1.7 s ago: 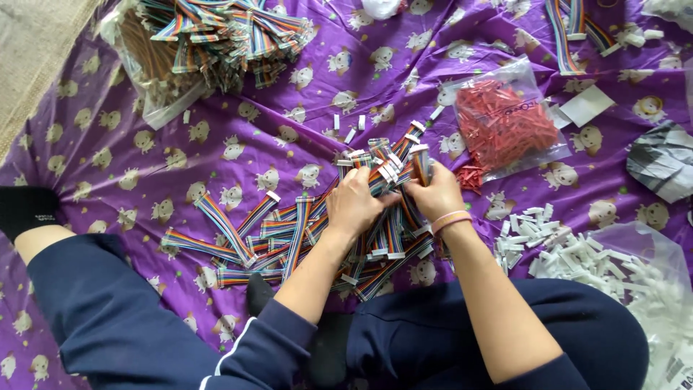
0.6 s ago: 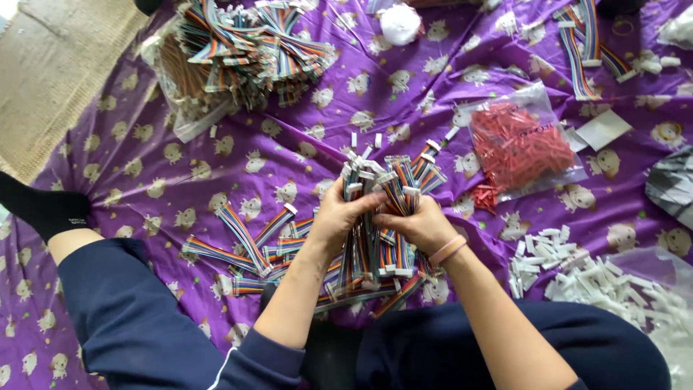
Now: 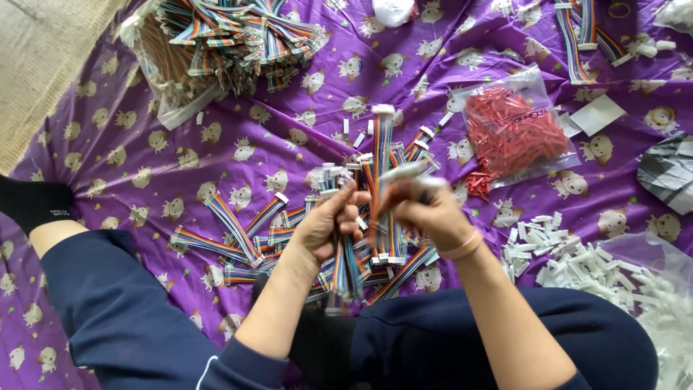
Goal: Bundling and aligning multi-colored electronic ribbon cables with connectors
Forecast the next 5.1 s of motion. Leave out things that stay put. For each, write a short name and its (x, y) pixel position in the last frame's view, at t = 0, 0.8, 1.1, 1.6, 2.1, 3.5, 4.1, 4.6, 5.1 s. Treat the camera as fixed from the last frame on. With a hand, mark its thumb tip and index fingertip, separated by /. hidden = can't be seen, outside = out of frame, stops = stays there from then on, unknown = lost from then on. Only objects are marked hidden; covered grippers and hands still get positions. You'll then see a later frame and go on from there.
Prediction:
bundle of rainbow ribbon cables: (368, 211) (365, 211) (376, 200) (378, 202) (384, 199) (358, 197) (352, 200) (369, 199) (385, 195)
left hand: (352, 181)/(367, 197) (358, 190)/(348, 191) (371, 196)/(369, 184) (364, 200)/(374, 189) (364, 207)/(372, 200) (354, 176)/(344, 168) (345, 192)/(338, 186) (341, 206)/(339, 188) (386, 199)/(388, 181)
right hand: (392, 207)/(382, 199) (400, 203)/(410, 195) (402, 199)/(411, 193) (402, 197)/(406, 214) (405, 205)/(413, 210) (393, 204)/(405, 216) (371, 217)/(387, 209) (389, 201)/(395, 197) (404, 179)/(402, 194)

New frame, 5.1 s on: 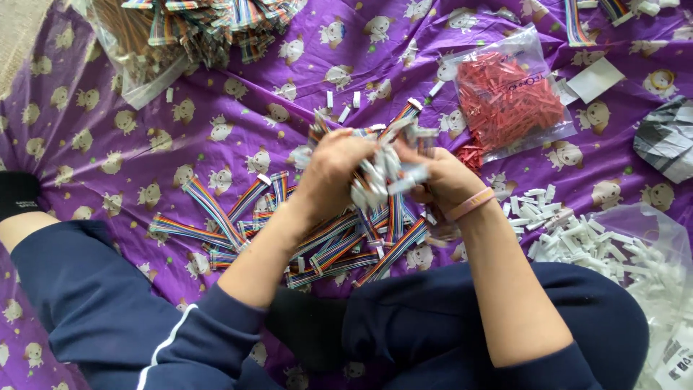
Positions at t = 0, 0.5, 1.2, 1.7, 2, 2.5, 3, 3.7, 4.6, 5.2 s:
bundle of rainbow ribbon cables: (374, 171) (312, 135) (337, 202) (356, 195) (344, 145) (453, 126) (400, 165) (480, 152) (445, 171) (435, 171)
left hand: (375, 176)/(376, 156) (335, 121)/(321, 107) (329, 210)/(331, 198) (361, 201)/(359, 197) (353, 117)/(334, 85) (384, 124)/(388, 108) (419, 157)/(412, 141) (353, 158)/(344, 157) (425, 158)/(397, 151) (278, 93)/(286, 79)
right hand: (394, 154)/(392, 170) (373, 168)/(374, 168) (362, 207)/(372, 211) (375, 174)/(376, 181) (378, 194)/(367, 184) (483, 107)/(467, 121) (433, 120)/(386, 120) (449, 139)/(453, 146) (420, 161)/(424, 160) (413, 173)/(421, 163)

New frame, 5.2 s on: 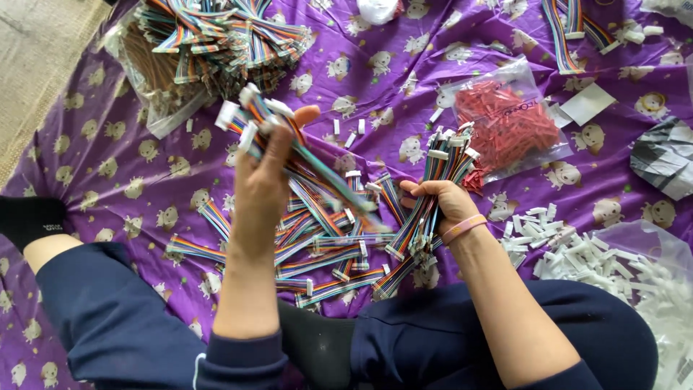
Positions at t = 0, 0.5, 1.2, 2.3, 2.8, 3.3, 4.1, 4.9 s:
bundle of rainbow ribbon cables: (433, 195) (412, 207) (408, 207) (518, 159) (556, 157) (546, 155) (402, 202) (428, 188)
left hand: (282, 130)/(289, 117) (373, 210)/(338, 189) (239, 151)/(248, 153) (373, 241)/(382, 221) (420, 255)/(423, 237) (401, 232)/(405, 231) (405, 169)/(369, 152) (223, 168)/(234, 158)
right hand: (412, 197)/(420, 187) (392, 211)/(385, 205) (391, 213)/(391, 204) (483, 162)/(494, 154) (532, 143)/(549, 141) (541, 119)/(528, 128) (387, 223)/(379, 190) (410, 185)/(407, 192)

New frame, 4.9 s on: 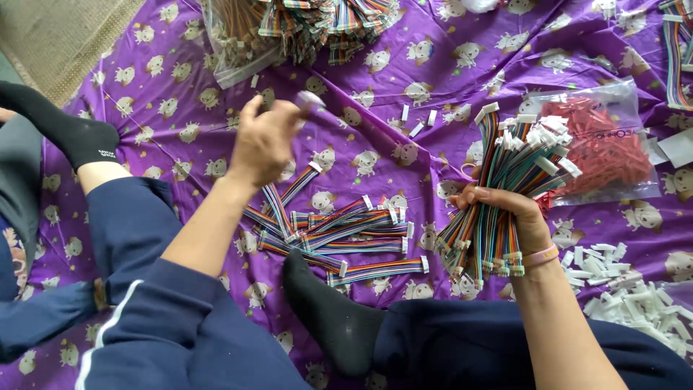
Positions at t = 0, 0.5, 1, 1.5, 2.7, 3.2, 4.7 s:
bundle of rainbow ribbon cables: (504, 195) (501, 198) (501, 196) (501, 193) (512, 182) (417, 194) (426, 224)
left hand: (291, 128)/(304, 121) (278, 123)/(287, 125) (217, 143)/(232, 142) (238, 211)/(250, 198) (358, 256)/(365, 226) (417, 196)/(410, 173) (459, 229)/(435, 168)
right hand: (484, 187)/(478, 193) (478, 192)/(473, 195) (479, 189)/(472, 192) (476, 192)/(470, 190) (480, 183)/(480, 176) (427, 200)/(441, 181) (454, 200)/(452, 192)

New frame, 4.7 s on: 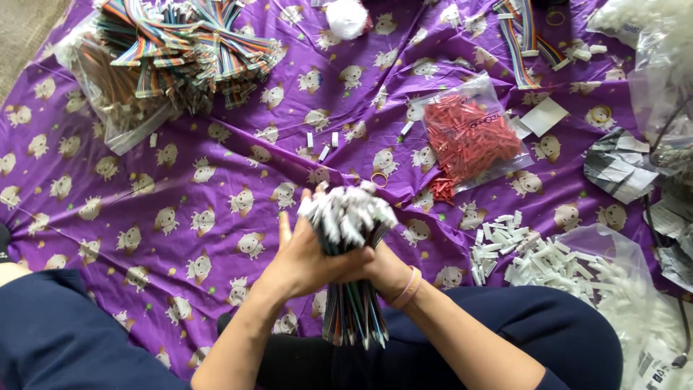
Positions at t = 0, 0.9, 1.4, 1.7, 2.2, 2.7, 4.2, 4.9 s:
bundle of rainbow ribbon cables: (350, 255) (416, 204) (435, 199) (419, 207) (412, 211) (403, 220) (390, 214) (386, 214)
thin yellow rubber band: (379, 180) (379, 180) (378, 194) (377, 206) (376, 216) (353, 215) outside hidden
left hand: (375, 255)/(344, 199) (355, 200)/(356, 196) (394, 188)/(390, 188) (378, 208)/(380, 191) (371, 210)/(364, 187) (336, 199)/(336, 187) (358, 249)/(358, 245) (351, 346)/(357, 347)
right hand: (370, 223)/(370, 215) (380, 217)/(392, 201) (397, 200)/(411, 189) (374, 211)/(391, 195) (376, 220)/(387, 208) (367, 240)/(372, 222) (359, 228)/(373, 210) (357, 230)/(370, 211)

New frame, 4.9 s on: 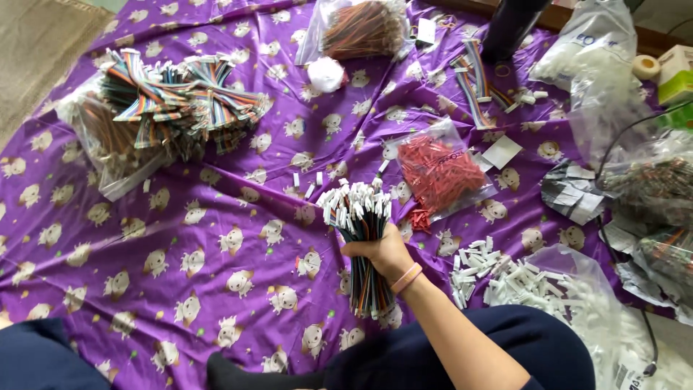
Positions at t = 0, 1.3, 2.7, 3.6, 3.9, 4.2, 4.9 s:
bundle of rainbow ribbon cables: (364, 241) (343, 249) (311, 262) (342, 259) (365, 244) (364, 253) (367, 249)
thin yellow rubber band: hidden hidden hidden hidden hidden (325, 249) (288, 230)
left hand: (337, 373)/(343, 374) (370, 265)/(359, 232) (335, 257)/(335, 240) (348, 290)/(322, 217) (357, 290)/(331, 226) (323, 245)/(330, 245) (304, 243)/(300, 211)
right hand: (337, 256)/(349, 238) (336, 257)/(336, 235) (449, 177)/(449, 168) (314, 270)/(324, 237) (347, 251)/(337, 236) (361, 253)/(344, 242) (354, 256)/(344, 240)

